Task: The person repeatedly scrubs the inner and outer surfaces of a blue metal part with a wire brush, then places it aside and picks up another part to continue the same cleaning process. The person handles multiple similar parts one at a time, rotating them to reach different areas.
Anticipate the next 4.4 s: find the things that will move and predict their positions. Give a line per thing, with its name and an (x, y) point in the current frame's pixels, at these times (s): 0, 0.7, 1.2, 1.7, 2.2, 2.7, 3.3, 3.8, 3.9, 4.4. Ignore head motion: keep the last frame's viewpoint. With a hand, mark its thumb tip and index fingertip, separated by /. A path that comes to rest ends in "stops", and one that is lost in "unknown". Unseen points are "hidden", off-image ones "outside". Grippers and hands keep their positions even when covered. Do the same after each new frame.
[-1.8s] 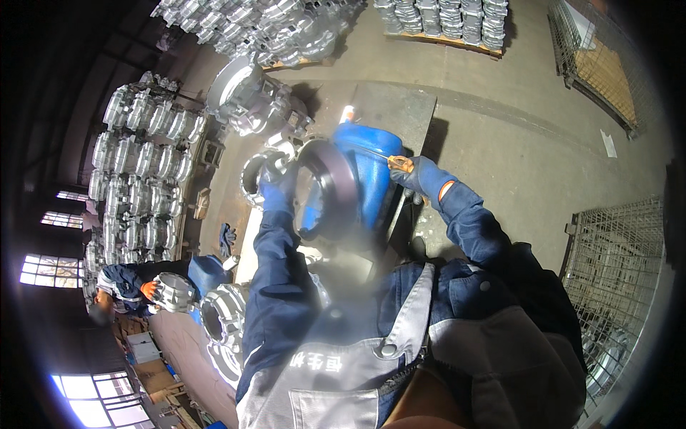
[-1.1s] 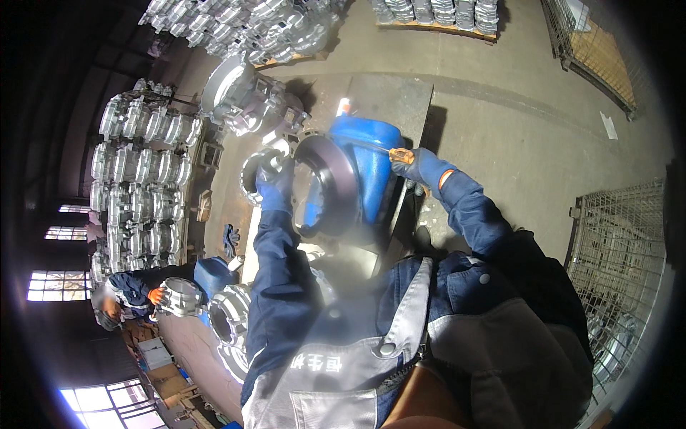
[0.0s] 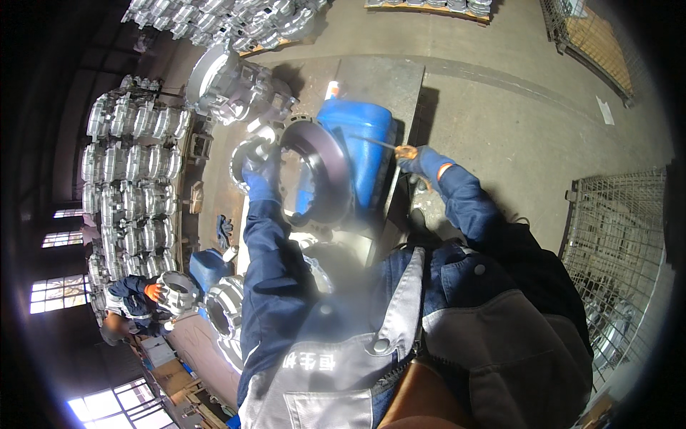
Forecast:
long metal file with orange handle: (388, 146) (396, 177) (408, 200) (391, 162) (402, 157) (429, 98) (477, 110) (466, 95) (474, 92) (432, 60)
round silver cast housing: (308, 172) (308, 173) (308, 179) (304, 179) (306, 183) (311, 188) (221, 101) (198, 72) (200, 72) (196, 86)
left hand: (276, 146)/(263, 140) (270, 143)/(259, 137) (252, 159)/(247, 158) (266, 168)/(271, 164) (281, 163)/(280, 160) (285, 159)/(284, 158) (195, 97)/(197, 100) (204, 65)/(198, 66) (206, 67)/(200, 66) (278, 97)/(269, 98)
right hand: (396, 162)/(399, 159) (408, 192)/(408, 184) (447, 211)/(436, 205) (407, 171)/(409, 167) (414, 159)/(416, 157) (466, 110)/(459, 111) (468, 107)/(463, 105) (452, 93)/(450, 90) (452, 93)/(451, 89) (459, 94)/(453, 85)

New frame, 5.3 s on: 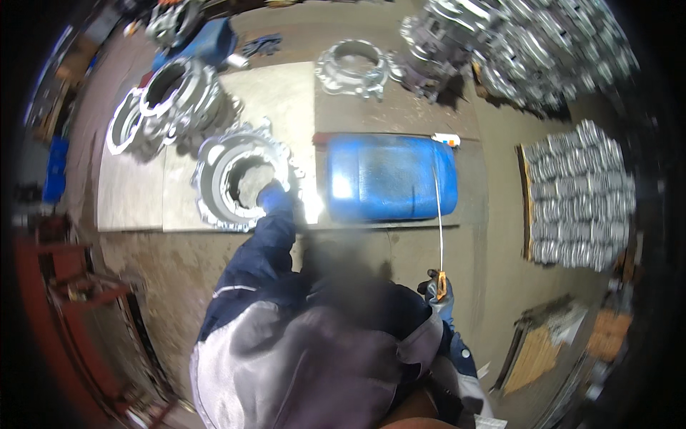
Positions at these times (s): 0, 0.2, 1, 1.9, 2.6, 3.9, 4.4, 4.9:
long metal file with orange handle: (441, 238) (440, 247) (442, 270) (419, 237) (440, 265) (408, 258) (412, 261) (422, 199)
round silver cast housing: (242, 179) (240, 178) (414, 111) (394, 175) stops
left hand: (283, 189)/(274, 186) (278, 186)/(273, 181) (396, 138)/(389, 132) (358, 226)/(350, 228) (366, 190)/(368, 181) (280, 221)/(270, 208) (298, 215)/(288, 199) (317, 187)/(313, 171)
right hand: (430, 283)/(432, 272) (421, 289)/(428, 280) (418, 305)/(426, 301) (415, 269)/(425, 260) (435, 288)/(437, 300) (405, 279)/(414, 273) (405, 282)/(420, 282) (422, 211)/(429, 213)

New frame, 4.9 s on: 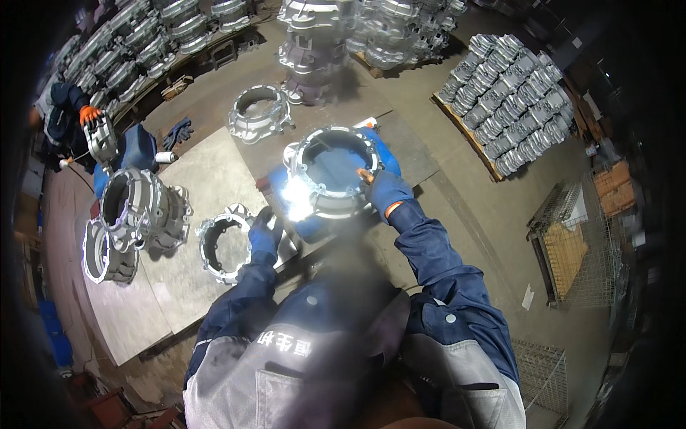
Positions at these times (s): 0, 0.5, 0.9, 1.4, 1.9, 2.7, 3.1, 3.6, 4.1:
long metal file with orange handle: (360, 172) (410, 212) (393, 261) (395, 238) (388, 248) (375, 221) (373, 240) (382, 241) (388, 255)
left hand: (279, 220)/(268, 209) (309, 188)/(311, 182) (338, 206)/(328, 192) (372, 190)/(357, 173) (326, 204)/(317, 193) (303, 189)/(301, 186) (305, 189)/(301, 185) (307, 191)/(303, 185) (326, 187)/(318, 181)
right hand: (364, 179)/(374, 180) (415, 236)/(426, 241) (408, 285)/(409, 290) (395, 267)/(402, 270) (388, 274)/(391, 279) (373, 244)/(372, 237) (368, 261)/(367, 257) (378, 266)/(373, 260) (386, 279)/(382, 275)

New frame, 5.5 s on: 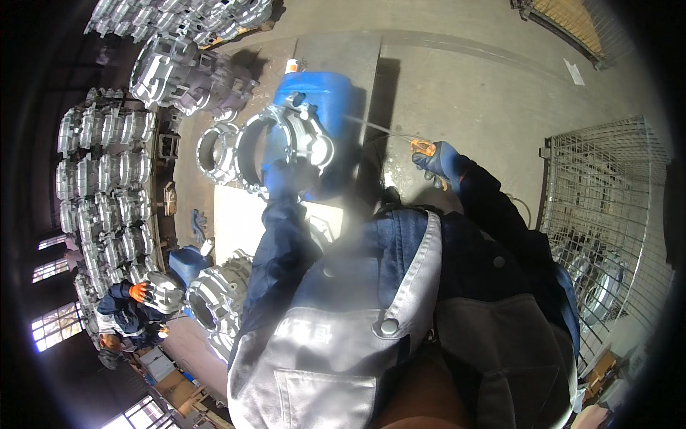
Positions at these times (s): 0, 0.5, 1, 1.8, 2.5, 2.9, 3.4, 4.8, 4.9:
long metal file with orange handle: (394, 134) (399, 146) (389, 161) (386, 173) (302, 114) (352, 133) (285, 131) (403, 111) (386, 129)
left hand: (294, 165)/(286, 165) (291, 159)/(290, 155) (312, 156)/(308, 155) (271, 196)/(259, 198) (325, 243)/(328, 247) (322, 221)/(323, 224) (303, 217)/(307, 215) (230, 138)/(240, 134) (227, 143)/(234, 141)
right hand: (410, 162)/(408, 156) (419, 172)/(417, 173) (409, 186)/(408, 182) (414, 188)/(419, 176) (308, 132)/(323, 118) (382, 141)/(392, 121) (284, 137)/(307, 119) (440, 143)/(438, 130) (414, 148)/(411, 139)

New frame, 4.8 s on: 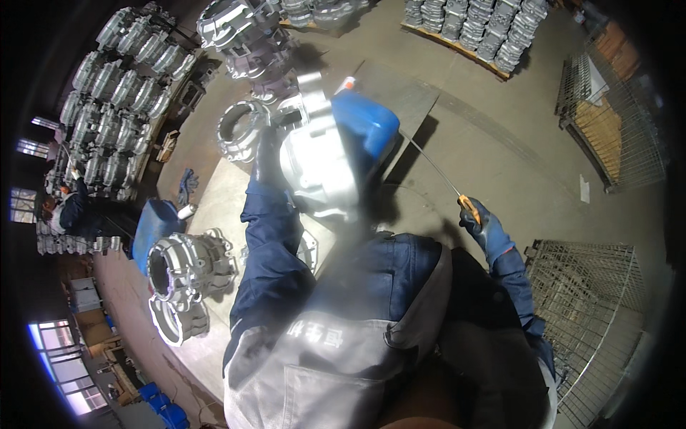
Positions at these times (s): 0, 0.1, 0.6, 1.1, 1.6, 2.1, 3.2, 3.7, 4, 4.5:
long metal file with orange handle: (442, 175) (420, 183) (370, 188) (362, 178) (369, 181) (378, 187) (382, 195) (394, 182) (389, 171) (372, 159)
round silver cast housing: (315, 156) (308, 159) (299, 144) (303, 139) (310, 140) stops
left hand: (277, 122)/(285, 123) (271, 125)/(277, 126) (264, 124)/(260, 123) (283, 104)/(266, 92) (297, 114)/(275, 94) (298, 112)/(275, 96) (282, 107)/(284, 104) (273, 101)/(274, 98) (278, 107)/(276, 98) (281, 110)/(280, 96)
right hand: (462, 215)/(463, 203) (438, 211)/(437, 201) (381, 194)/(378, 190) (374, 181)/(373, 176) (384, 191)/(380, 182) (394, 199)/(393, 191) (410, 225)/(403, 211) (410, 215)/(405, 202) (404, 206)/(398, 195) (394, 187)/(390, 179)

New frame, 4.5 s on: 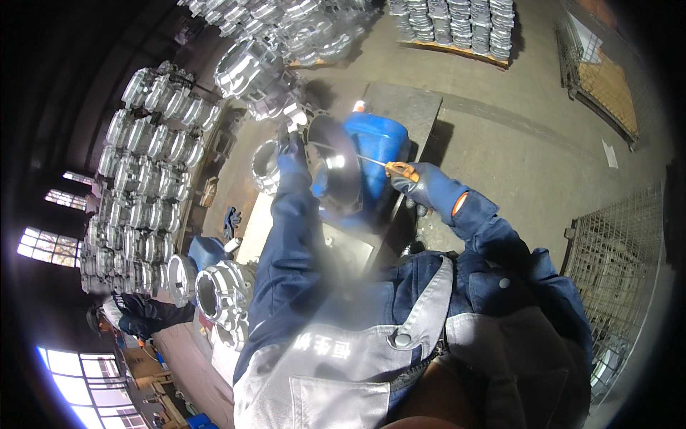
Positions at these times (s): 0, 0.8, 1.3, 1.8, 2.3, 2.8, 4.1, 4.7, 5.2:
long metal file with orange handle: (371, 160) (366, 140) (372, 136) (371, 134) (384, 124) (382, 130) (384, 138) (388, 148) (394, 150)
left hand: (297, 138)/(294, 127) (308, 150)/(303, 125) (308, 139)/(285, 124) (309, 138)/(287, 124) (310, 141)/(286, 125) (307, 138)/(287, 124) (301, 139)/(300, 135) stops
right hand: (394, 179)/(391, 174) (390, 160)/(390, 155) (390, 154)/(387, 144) (387, 143)/(386, 140) (389, 137)/(392, 140) (387, 135)/(388, 139) (389, 142)/(391, 145) (393, 149)/(394, 155) (399, 153)/(392, 150)

